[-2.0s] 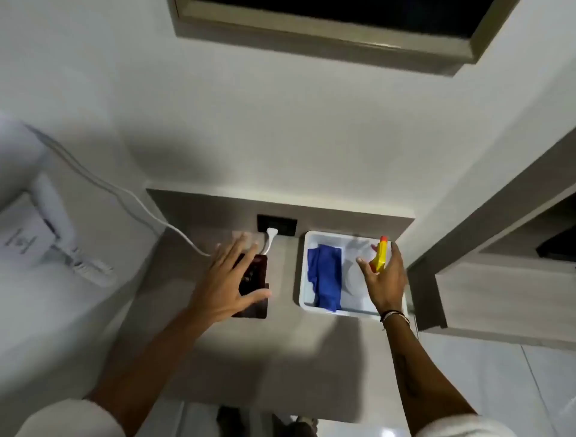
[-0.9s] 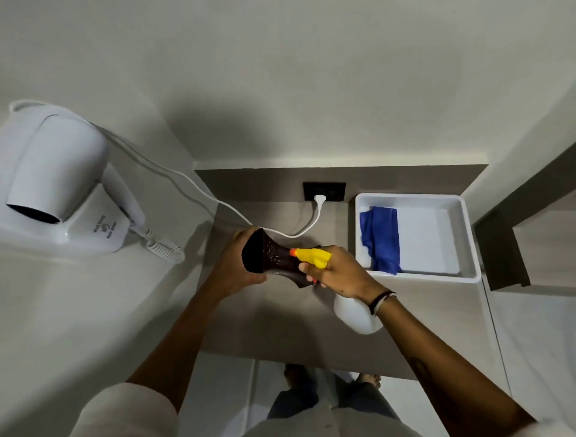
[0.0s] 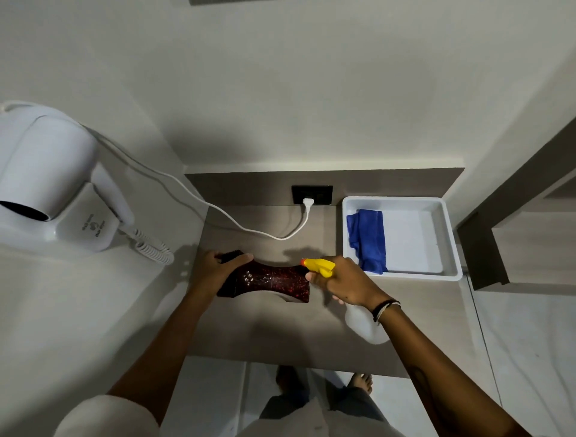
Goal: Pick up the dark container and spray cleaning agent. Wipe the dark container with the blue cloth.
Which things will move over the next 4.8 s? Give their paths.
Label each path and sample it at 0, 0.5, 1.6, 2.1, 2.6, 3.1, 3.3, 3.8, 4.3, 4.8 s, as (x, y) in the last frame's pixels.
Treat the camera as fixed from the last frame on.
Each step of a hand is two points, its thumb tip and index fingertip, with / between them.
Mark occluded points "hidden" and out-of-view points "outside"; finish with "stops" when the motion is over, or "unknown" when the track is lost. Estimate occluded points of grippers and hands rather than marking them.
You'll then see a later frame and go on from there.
dark red vase-shaped container: (264, 278) (268, 277) (270, 263) (266, 275) (272, 278) (284, 264) (286, 261) (286, 258) (286, 259) (278, 276)
spray bottle with yellow trigger head: (355, 306) (349, 312) (368, 305) (338, 314) (379, 314) (421, 228) (417, 230) (423, 234) stops
blue cloth: (367, 240) (367, 240) (367, 240) (367, 240) (367, 240) (367, 240) (367, 240) (355, 230) (364, 227) (261, 282)
left hand: (249, 257)/(229, 254) (257, 273)/(240, 248) (258, 277)/(237, 240) (260, 261)/(242, 258) (260, 254)/(240, 265) (288, 265)/(264, 241) (294, 281)/(278, 236) (293, 283)/(281, 235) (289, 278)/(281, 236) (254, 302)/(242, 259)
right hand: (308, 272)/(305, 265) (299, 281)/(303, 276) (309, 283)/(327, 284) (290, 288)/(297, 282) (319, 294)/(335, 294) (424, 203)/(427, 199) (425, 211)/(431, 198) (357, 234)/(361, 208) (367, 242)/(368, 211) (290, 310)/(266, 273)

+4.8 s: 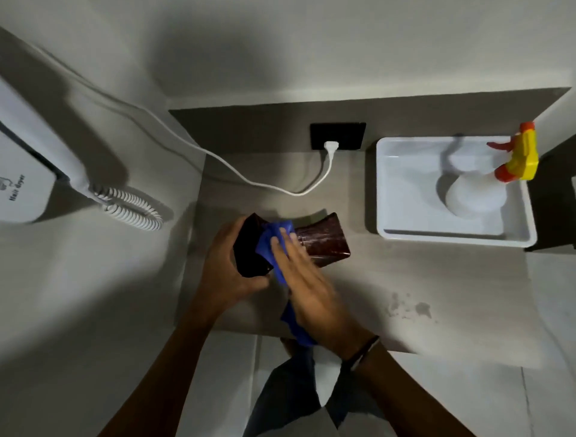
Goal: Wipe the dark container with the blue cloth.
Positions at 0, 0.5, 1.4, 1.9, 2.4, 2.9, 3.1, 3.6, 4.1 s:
dark red vase-shaped container: (299, 244) (279, 254) (286, 235) (278, 242) (293, 240) (277, 245) (284, 244) (286, 240) (278, 243)
blue cloth: (276, 252) (306, 238) (349, 259) (299, 236) (261, 241) (320, 230) (348, 278) (344, 262) (323, 231)
left hand: (268, 277)/(251, 222) (262, 290)/(242, 233) (271, 261)/(235, 205) (262, 280)/(246, 225) (262, 279)/(245, 227) (258, 284)/(236, 230) (260, 263)/(245, 228) (268, 276)/(240, 215) (265, 276)/(242, 225)
right hand: (314, 286)/(283, 241) (326, 276)/(307, 230) (350, 242)/(338, 210) (315, 259)/(306, 214) (289, 275)/(264, 232) (329, 269)/(320, 229) (352, 262)/(347, 224) (348, 247)/(352, 208) (336, 271)/(326, 229)

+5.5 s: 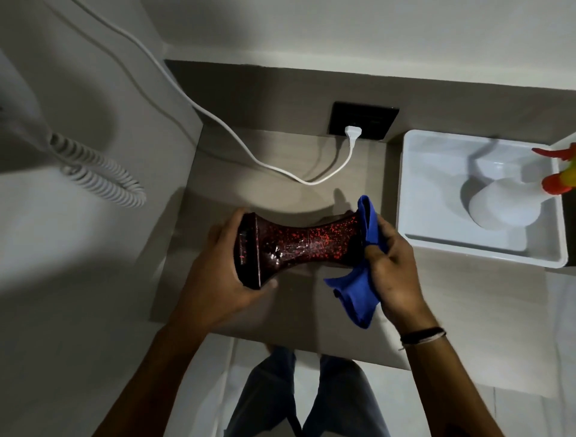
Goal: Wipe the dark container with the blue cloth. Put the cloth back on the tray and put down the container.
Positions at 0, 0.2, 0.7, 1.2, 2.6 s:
dark red vase-shaped container: (301, 245) (325, 246) (321, 248) (295, 249) (341, 217)
blue cloth: (361, 275) (288, 252) (282, 240) (339, 234) (426, 172)
left hand: (282, 289)/(248, 206) (284, 277)/(269, 220) (282, 279)/(264, 224) (272, 294)/(242, 222) (382, 255)/(325, 172)
right hand: (369, 256)/(364, 214) (313, 288)/(308, 227) (302, 292)/(285, 237) (348, 289)/(337, 231) (400, 212)/(418, 165)

